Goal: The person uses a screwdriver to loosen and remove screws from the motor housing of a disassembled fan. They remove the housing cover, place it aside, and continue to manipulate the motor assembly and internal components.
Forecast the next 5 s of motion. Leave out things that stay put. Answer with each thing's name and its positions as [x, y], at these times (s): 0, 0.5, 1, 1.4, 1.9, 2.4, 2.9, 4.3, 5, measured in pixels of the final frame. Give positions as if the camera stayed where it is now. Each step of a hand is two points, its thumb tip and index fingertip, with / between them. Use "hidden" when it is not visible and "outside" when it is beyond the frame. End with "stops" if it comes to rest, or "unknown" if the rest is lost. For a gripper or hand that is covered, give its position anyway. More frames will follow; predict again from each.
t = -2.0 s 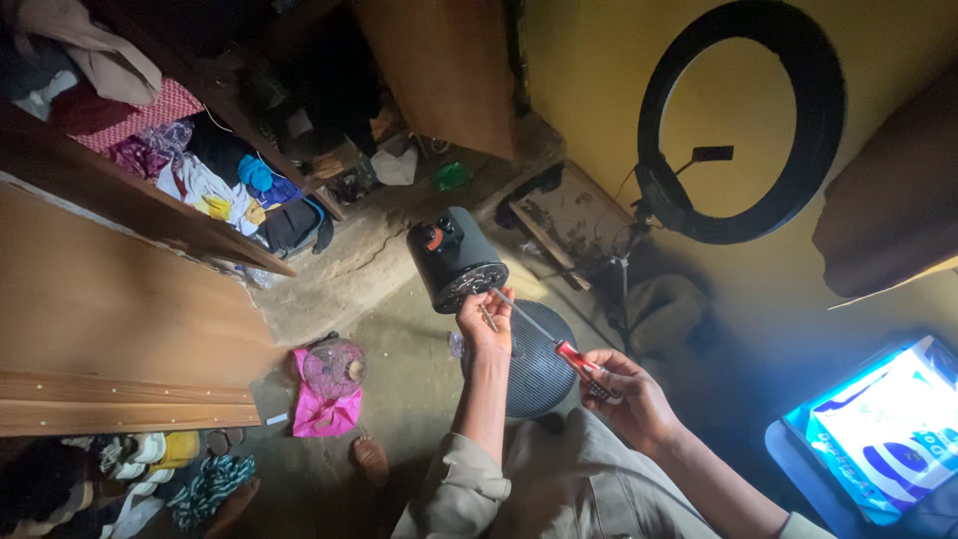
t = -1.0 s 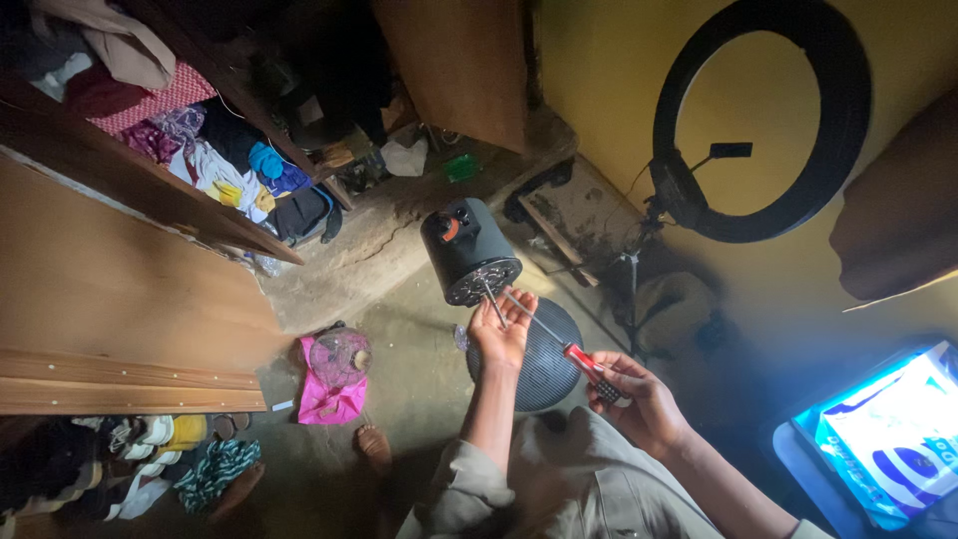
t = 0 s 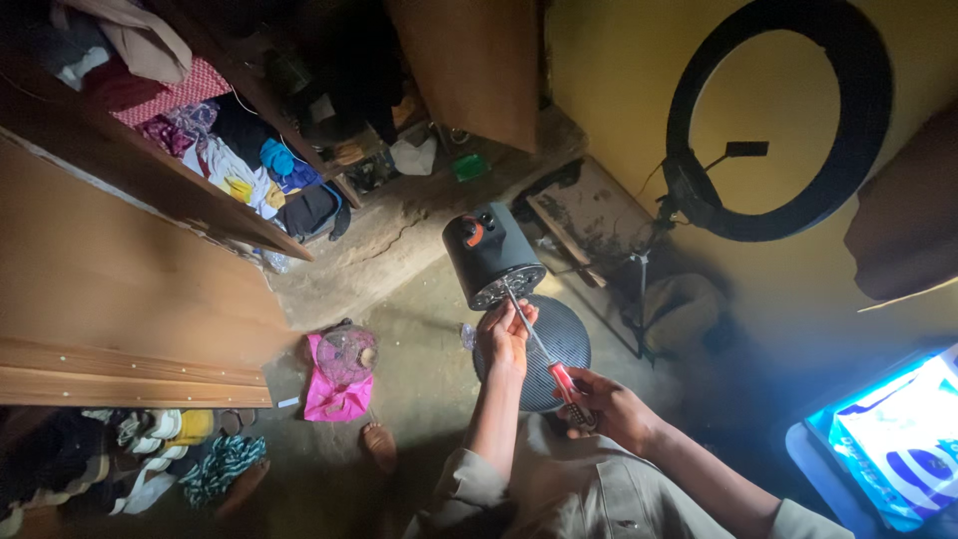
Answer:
red-handled screwdriver: [555, 368] [551, 365] [555, 364] [552, 372] [556, 375] [549, 373] [533, 354] [526, 351] [533, 354]
left hand: [509, 305]/[514, 299] [511, 301]/[514, 296] [515, 299]/[519, 296] [505, 304]/[509, 303] [503, 310]/[506, 307] [501, 309]/[507, 304] [508, 300]/[518, 298] [485, 301]/[494, 297] [481, 315]/[487, 305]
right hand: [576, 394]/[557, 372] [571, 388]/[553, 370] [576, 388]/[557, 371] [573, 397]/[555, 373] [573, 397]/[558, 377] [572, 395]/[550, 389] [553, 382]/[540, 376] [539, 406]/[530, 378] [536, 391]/[541, 373]

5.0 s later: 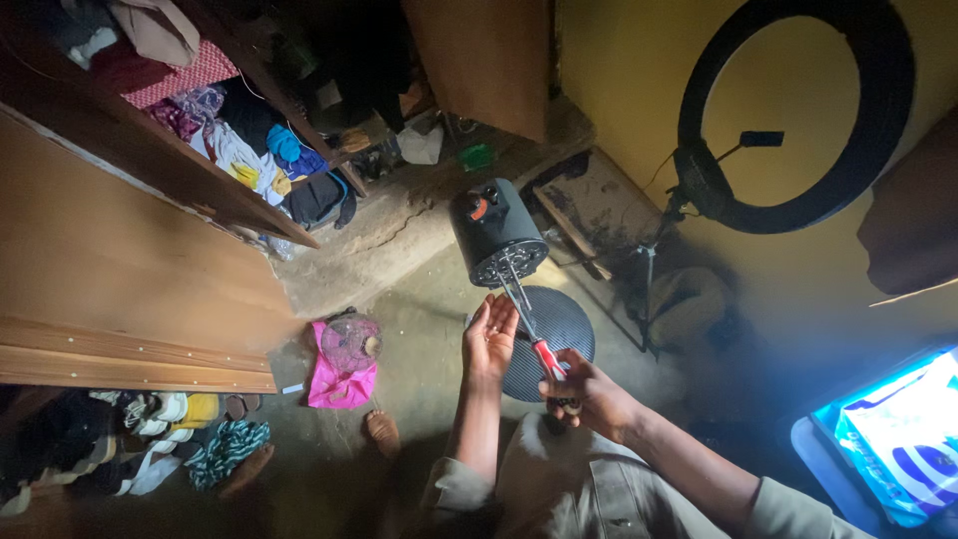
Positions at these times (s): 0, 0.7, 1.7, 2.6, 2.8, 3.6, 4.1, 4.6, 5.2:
red-handled screwdriver: [539, 344] [546, 353] [562, 367] [545, 356] [543, 354] [532, 347] [526, 348] [511, 349] [521, 351]
left hand: [486, 305]/[492, 295] [489, 308]/[490, 296] [512, 305]/[507, 299] [496, 294]/[496, 289] [496, 291]/[496, 286] [500, 291]/[503, 290] [493, 290]/[498, 286] [490, 288]/[498, 281] [486, 282]/[496, 280]
right hand: [541, 381]/[546, 363] [558, 384]/[557, 370] [578, 403]/[573, 383] [558, 385]/[557, 370] [555, 382]/[553, 369] [556, 386]/[530, 349] [530, 392]/[519, 368] [538, 390]/[517, 370] [530, 400]/[516, 372]

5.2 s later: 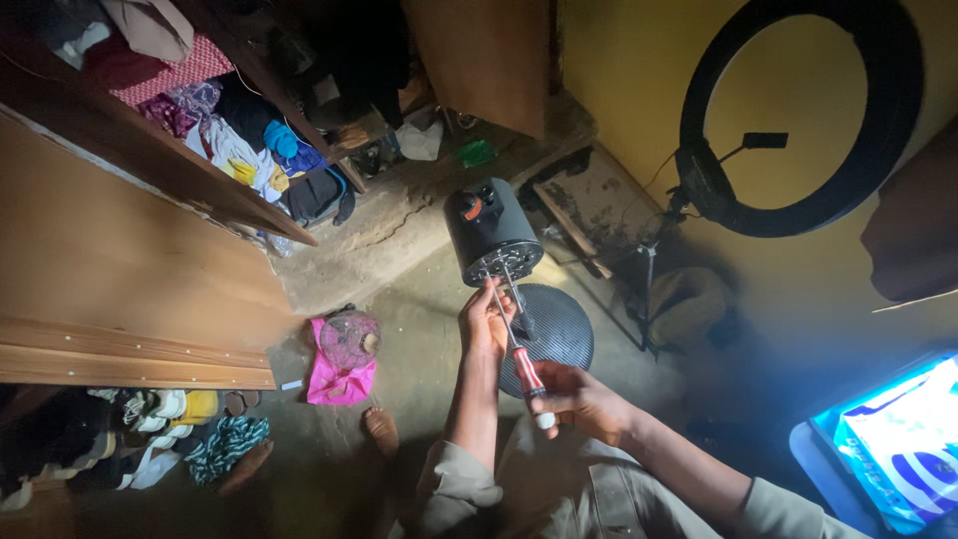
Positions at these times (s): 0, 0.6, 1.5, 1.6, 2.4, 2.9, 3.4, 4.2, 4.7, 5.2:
red-handled screwdriver: [519, 353] [524, 352] [520, 350] [521, 350] [541, 351] [543, 350] [548, 352] [560, 351] stops
left hand: [485, 283]/[496, 281] [487, 281]/[492, 276] [479, 278]/[487, 277] [478, 277]/[486, 277] [477, 291]/[480, 293] [467, 293]/[476, 302] [500, 282]/[504, 279] [483, 330]/[479, 298] [506, 286]/[511, 272] [510, 283]/[508, 269]
right hand: [529, 403]/[515, 374] [532, 404]/[521, 385] [531, 399]/[526, 371] [533, 406]/[526, 366] [554, 408]/[543, 369] [561, 406]/[546, 364] [563, 407]/[548, 370] [578, 406]/[561, 366] [573, 404]/[558, 368] [568, 401]/[556, 366]

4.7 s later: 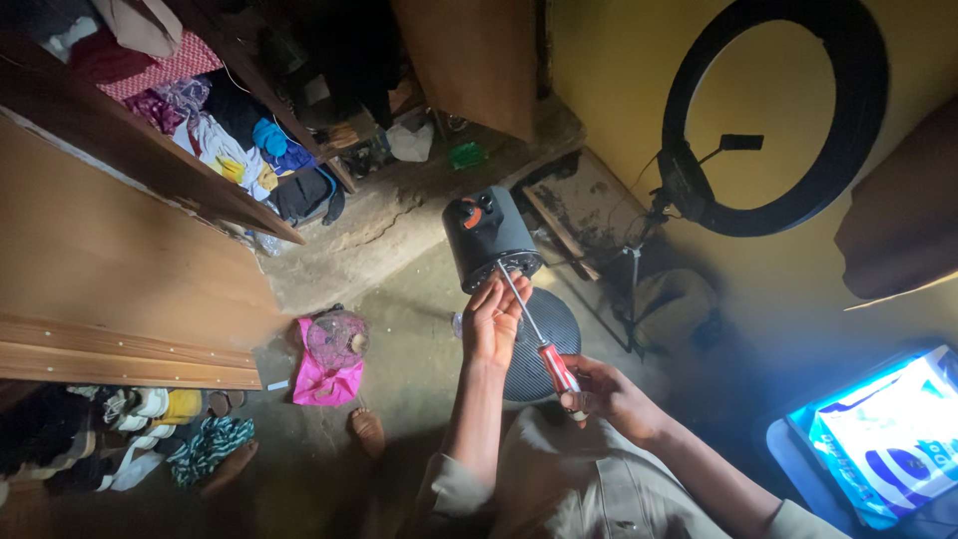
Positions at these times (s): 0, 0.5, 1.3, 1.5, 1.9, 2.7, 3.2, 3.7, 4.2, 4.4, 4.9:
red-handled screwdriver: [546, 349] [544, 347] [546, 348] [546, 349] [549, 353] [547, 351] [537, 327] [531, 337] stops
left hand: [497, 284]/[501, 271] [500, 281]/[498, 268] [504, 280]/[505, 268] [504, 280]/[505, 268] [506, 283]/[509, 271] [499, 277]/[508, 274] [496, 264]/[501, 265] stops
right hand: [562, 402]/[548, 366] [557, 399]/[546, 365] [559, 397]/[546, 363] [559, 397]/[546, 366] [561, 401]/[546, 368] [562, 397]/[544, 388] [540, 372]/[556, 349] [534, 388]/[538, 366] [551, 397]/[544, 358] [545, 396]/[547, 348] [541, 402]/[559, 369]

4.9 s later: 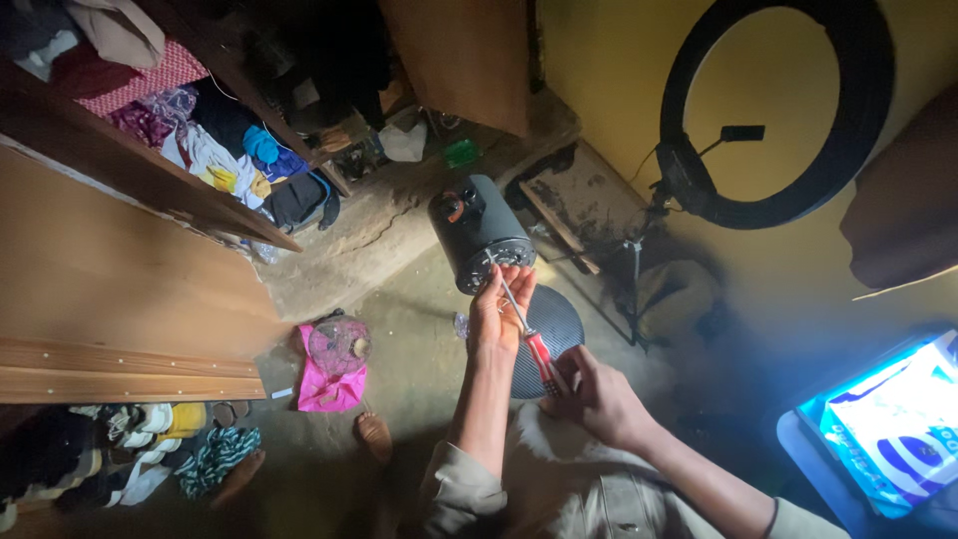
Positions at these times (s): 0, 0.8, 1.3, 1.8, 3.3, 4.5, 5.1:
left hand: [494, 268]/[503, 269] [499, 266]/[509, 263] [486, 256]/[496, 252] [481, 256]/[490, 253] [470, 261]/[499, 246] [493, 257]/[500, 253] [486, 255]/[498, 251]
right hand: [543, 403]/[560, 369] [564, 378]/[547, 374] [541, 392]/[540, 356] [560, 378]/[562, 343] [564, 358]/[556, 331] [562, 368]/[551, 338] [576, 355]/[547, 355]

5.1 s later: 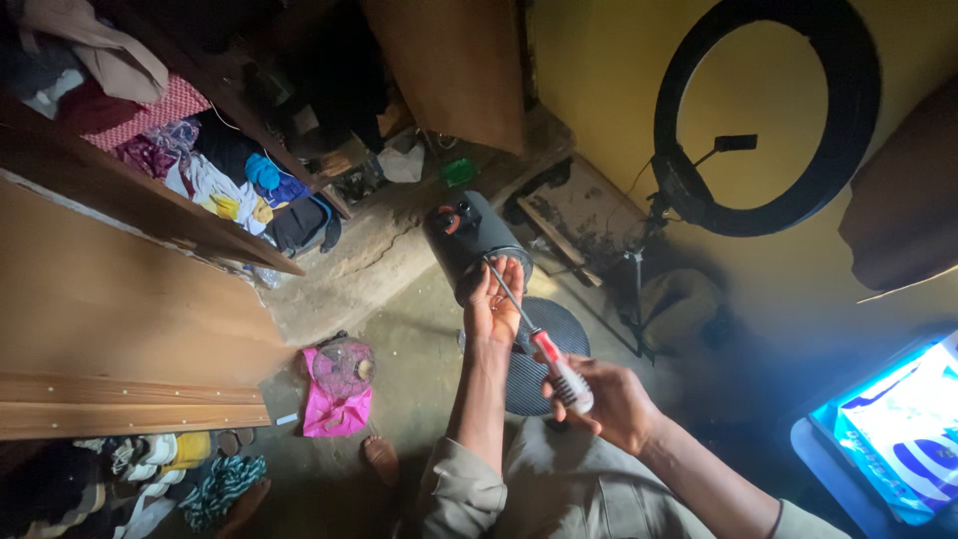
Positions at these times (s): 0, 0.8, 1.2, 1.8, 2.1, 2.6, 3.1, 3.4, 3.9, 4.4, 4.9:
red-handled screwdriver: [539, 337] [543, 330] [542, 331] [547, 325] [544, 327] [546, 330] [544, 333] [541, 330] [550, 324] [579, 345] [666, 341]
small metal screws: [498, 305] [496, 304] [494, 305] [495, 305] [491, 303] [493, 305] [493, 305] [490, 304] [488, 305] [486, 307] [568, 329]
left hand: [483, 266]/[495, 261] [479, 264]/[489, 259] [477, 265]/[488, 260] [477, 265]/[487, 259] [476, 262]/[486, 257] [477, 264]/[488, 260] [476, 262]/[485, 259] [473, 261]/[484, 257] [470, 260]/[481, 258] [467, 287]/[471, 282] [549, 287]/[570, 282]
right hand: [576, 362]/[547, 363] [547, 378]/[558, 334] [559, 378]/[559, 338] [568, 364]/[562, 329] [560, 370]/[563, 333] [562, 364]/[557, 334] [563, 356]/[552, 337] [556, 354]/[548, 336] [567, 367]/[558, 324] [612, 368]/[597, 348] [698, 378]/[679, 350]

